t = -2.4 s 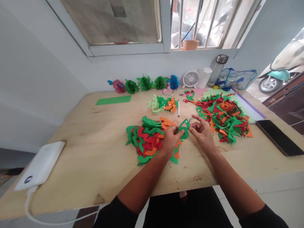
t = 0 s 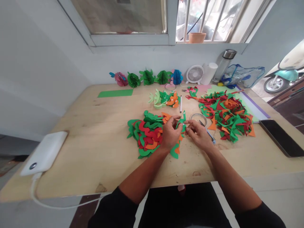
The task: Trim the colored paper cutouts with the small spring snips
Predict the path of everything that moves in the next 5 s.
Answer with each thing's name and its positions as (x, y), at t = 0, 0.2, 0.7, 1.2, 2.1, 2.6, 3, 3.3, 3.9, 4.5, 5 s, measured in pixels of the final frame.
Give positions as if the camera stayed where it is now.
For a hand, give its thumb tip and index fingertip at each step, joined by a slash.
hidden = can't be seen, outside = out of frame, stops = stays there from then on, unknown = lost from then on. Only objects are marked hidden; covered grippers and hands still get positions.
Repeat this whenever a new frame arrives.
green openwork paper cutout: (182, 121) (183, 121) (183, 120) (185, 120) (188, 124) (187, 122) (186, 121) (186, 121) (188, 122) stops
right hand: (186, 129)/(184, 126) (186, 130)/(184, 126) (187, 128)/(183, 123) (192, 123)/(191, 121) (191, 124)/(192, 126) (209, 117)/(213, 113) (216, 113)/(210, 119) (210, 117)/(212, 119) (218, 115)/(217, 118) (213, 116)/(217, 112) (223, 114)/(222, 112)

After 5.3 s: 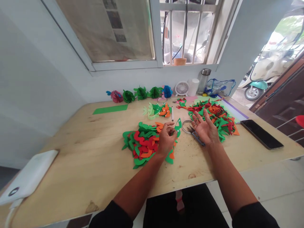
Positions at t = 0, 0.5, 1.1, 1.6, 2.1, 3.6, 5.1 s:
green openwork paper cutout: (178, 127) (178, 127) (182, 129) (182, 130) (183, 131) (155, 113) hidden
left hand: (177, 132)/(174, 125) (178, 132)/(175, 125) (173, 125)/(176, 123) (178, 128)/(180, 129) (184, 133)/(181, 137) (161, 116)/(158, 114) (179, 133)/(180, 134)
right hand: (206, 116)/(204, 112) (193, 120)/(193, 122) (185, 125)/(187, 129) (184, 126)/(186, 130) (187, 123)/(186, 130) (190, 121)/(187, 124) (184, 125)/(184, 135)

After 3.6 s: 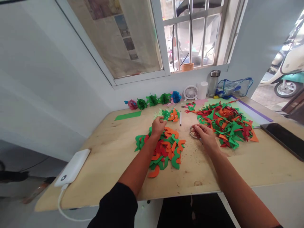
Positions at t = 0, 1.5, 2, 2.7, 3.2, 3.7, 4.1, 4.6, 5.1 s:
green curved paper cutout: hidden (187, 133) (188, 135) (184, 140) (187, 137) (187, 136) (186, 137) (181, 142) (182, 140)
left hand: (168, 120)/(166, 119) (183, 138)/(184, 138) (179, 134)/(180, 131) (178, 134)/(179, 135) (183, 151)/(183, 142) (173, 148)/(175, 147) (174, 142)/(178, 138) (178, 130)/(179, 125) (180, 137)/(181, 131)
right hand: (194, 126)/(193, 129) (188, 130)/(189, 140) (186, 135)/(188, 140) (182, 141)/(186, 146) (185, 135)/(189, 140) (185, 134)/(190, 140) (185, 134)/(190, 141) (180, 140)/(184, 146) (179, 141)/(181, 148)

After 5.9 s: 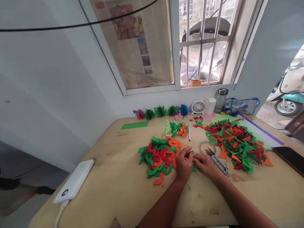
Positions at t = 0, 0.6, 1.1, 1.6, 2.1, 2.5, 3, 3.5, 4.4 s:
left hand: (192, 152)/(193, 148) (188, 152)/(189, 146) (188, 154)/(191, 148) (189, 155)/(192, 149) (190, 155)/(193, 149) (188, 154)/(191, 151) (182, 151)/(184, 147) (186, 151)/(187, 152) (189, 149)/(189, 153)
right hand: (193, 159)/(196, 165) (193, 156)/(195, 162) (200, 162)/(200, 168) (201, 164)/(199, 169) (201, 165)/(199, 168) (201, 165)/(199, 168) (201, 165)/(199, 169) (200, 167)/(201, 170) (199, 166)/(202, 172)

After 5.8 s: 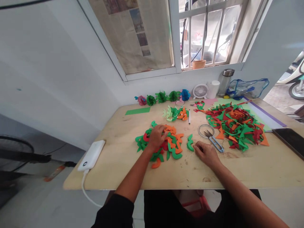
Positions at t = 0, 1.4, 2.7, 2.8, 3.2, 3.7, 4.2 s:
green wavy paper cutout: hidden (155, 123) (179, 141) (180, 141) (186, 142) (188, 152) (189, 157)
left hand: (166, 133)/(167, 130) (155, 121)/(151, 120) (173, 146)/(168, 147) (172, 146)/(166, 147) (167, 147)/(164, 144) (186, 154)/(188, 152) (176, 158)/(173, 144)
right hand: (194, 147)/(197, 152) (195, 147)/(197, 152) (194, 136)/(196, 142) (195, 136)/(197, 142) (197, 136)/(200, 142) (190, 141)/(197, 147) (189, 142)/(195, 148)

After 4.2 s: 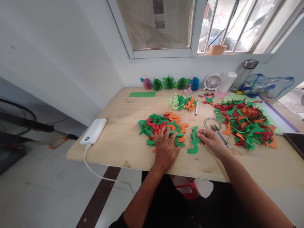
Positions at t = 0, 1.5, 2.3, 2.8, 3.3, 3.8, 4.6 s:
green wavy paper cutout: (193, 148) (195, 142) hidden hidden hidden hidden hidden
small spring snips: (220, 134) (220, 134) (219, 131) (234, 136) (241, 132) (243, 133) (243, 133)
left hand: (179, 147)/(177, 133) (197, 135)/(198, 130) (198, 131)/(200, 127) (208, 133)/(211, 133) (213, 133)/(214, 133) (214, 136)/(218, 132) (211, 131)/(216, 126)
right hand: (196, 134)/(200, 141) (199, 129)/(201, 134) (216, 134)/(217, 130) (232, 128)/(229, 125) (231, 130)/(228, 126) (230, 131)/(229, 132) (238, 129)/(231, 126)

